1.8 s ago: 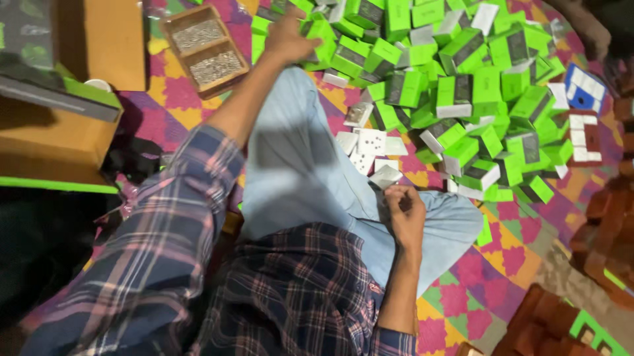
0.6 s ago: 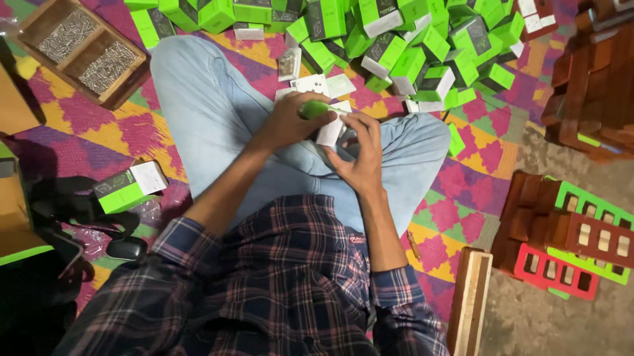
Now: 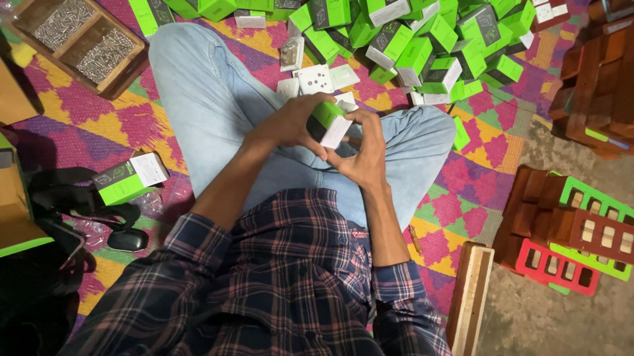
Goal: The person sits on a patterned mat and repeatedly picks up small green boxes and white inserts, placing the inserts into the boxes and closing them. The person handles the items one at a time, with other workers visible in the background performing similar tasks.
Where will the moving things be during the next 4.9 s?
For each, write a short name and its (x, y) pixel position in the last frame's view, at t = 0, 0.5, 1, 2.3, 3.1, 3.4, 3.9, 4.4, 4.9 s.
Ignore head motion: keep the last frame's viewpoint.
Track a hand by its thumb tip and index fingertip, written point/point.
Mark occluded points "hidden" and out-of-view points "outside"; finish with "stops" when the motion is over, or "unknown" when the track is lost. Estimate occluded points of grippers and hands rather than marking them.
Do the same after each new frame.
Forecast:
small green and black box: (328, 125) (327, 125) (328, 127) (350, 124) (339, 109) (332, 122) (331, 128) (367, 111) (374, 102)
left hand: (324, 158)/(332, 100) (313, 141)/(327, 104) (315, 145)/(329, 105) (360, 124)/(338, 104) (321, 93)/(324, 90) (315, 91)/(336, 101) (320, 95)/(340, 102) (315, 83)/(321, 84) (295, 84)/(293, 86)
right hand: (324, 146)/(346, 114) (323, 153)/(347, 119) (330, 160)/(351, 138) (363, 124)/(355, 118) (336, 136)/(356, 101) (317, 142)/(347, 110) (309, 156)/(343, 108) (358, 124)/(382, 105) (357, 119)/(387, 107)

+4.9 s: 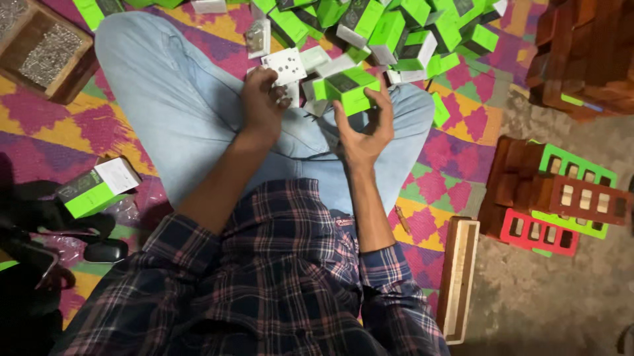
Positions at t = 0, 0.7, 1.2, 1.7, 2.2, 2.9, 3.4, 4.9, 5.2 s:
small green and black box: (349, 90) (349, 97) (358, 108) (217, 179) hidden hidden hidden hidden hidden
small green and black box: outside outside outside outside outside outside outside (310, 132) (307, 127)
white socket insert: (284, 94) (282, 102) (301, 106) hidden hidden hidden hidden hidden hidden
left hand: (266, 77)/(265, 80) (272, 86)/(268, 83) (318, 112)/(292, 91) (179, 172)/(201, 127) outside outside (235, 27)/outside (296, 139)/(309, 104) (296, 147)/(308, 106)
right hand: (334, 109)/(363, 94) (346, 109)/(372, 100) (381, 104)/(378, 100) (364, 99)/(360, 99) (335, 108)/(335, 108) (328, 120)/(326, 119) (320, 122)/(325, 102) (299, 144)/(325, 116) (310, 146)/(333, 121)

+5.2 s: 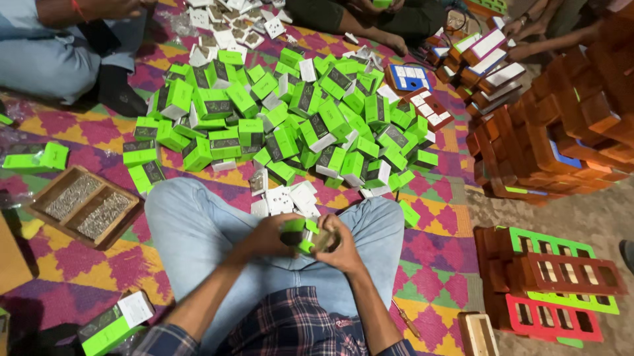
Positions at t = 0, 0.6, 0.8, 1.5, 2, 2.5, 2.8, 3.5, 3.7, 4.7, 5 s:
small green and black box: (301, 234) (315, 234) (309, 231) (299, 222) (304, 224) (297, 239) (294, 236) (325, 205) (305, 216) hidden hidden
left hand: (298, 258)/(304, 225) (319, 240)/(307, 221) (316, 236)/(302, 222) (303, 227)/(289, 213) (292, 210)/(308, 214) (286, 219)/(308, 219) (284, 213)/(306, 214) (294, 229)/(292, 222) (289, 220)/(286, 203) (146, 148)/(153, 153) (223, 179)/(213, 152)
right hand: (309, 255)/(324, 233) (349, 213)/(335, 206) (338, 213)/(327, 214) (316, 238)/(322, 208) (299, 248)/(309, 216) (290, 265)/(301, 220) (291, 259)/(297, 223) (324, 209)/(341, 190) (321, 218)/(318, 205) (315, 237)/(312, 233) (311, 239)/(310, 233)

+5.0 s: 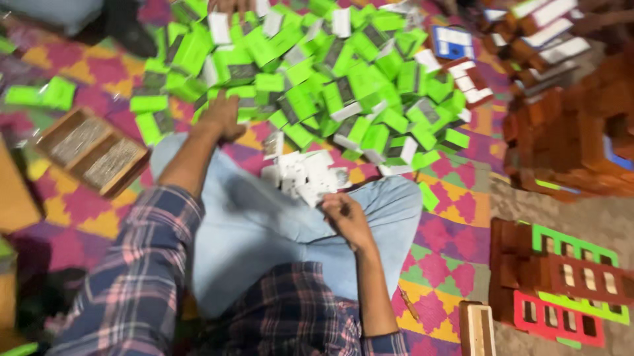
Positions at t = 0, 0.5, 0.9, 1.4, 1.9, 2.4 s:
small green and black box: (241, 102) (239, 105) (311, 156) (322, 187) (314, 199) (311, 206)
left hand: (240, 132)/(231, 100) (250, 133)/(225, 109) (293, 172)/(297, 160) (314, 199)/(318, 182) (300, 182)/(305, 175) (303, 188)/(312, 186)
right hand: (326, 207)/(325, 201) (326, 213)/(323, 205) (325, 210)/(330, 185) (326, 209)/(338, 182) (313, 218)/(328, 186) (311, 231)/(331, 204)

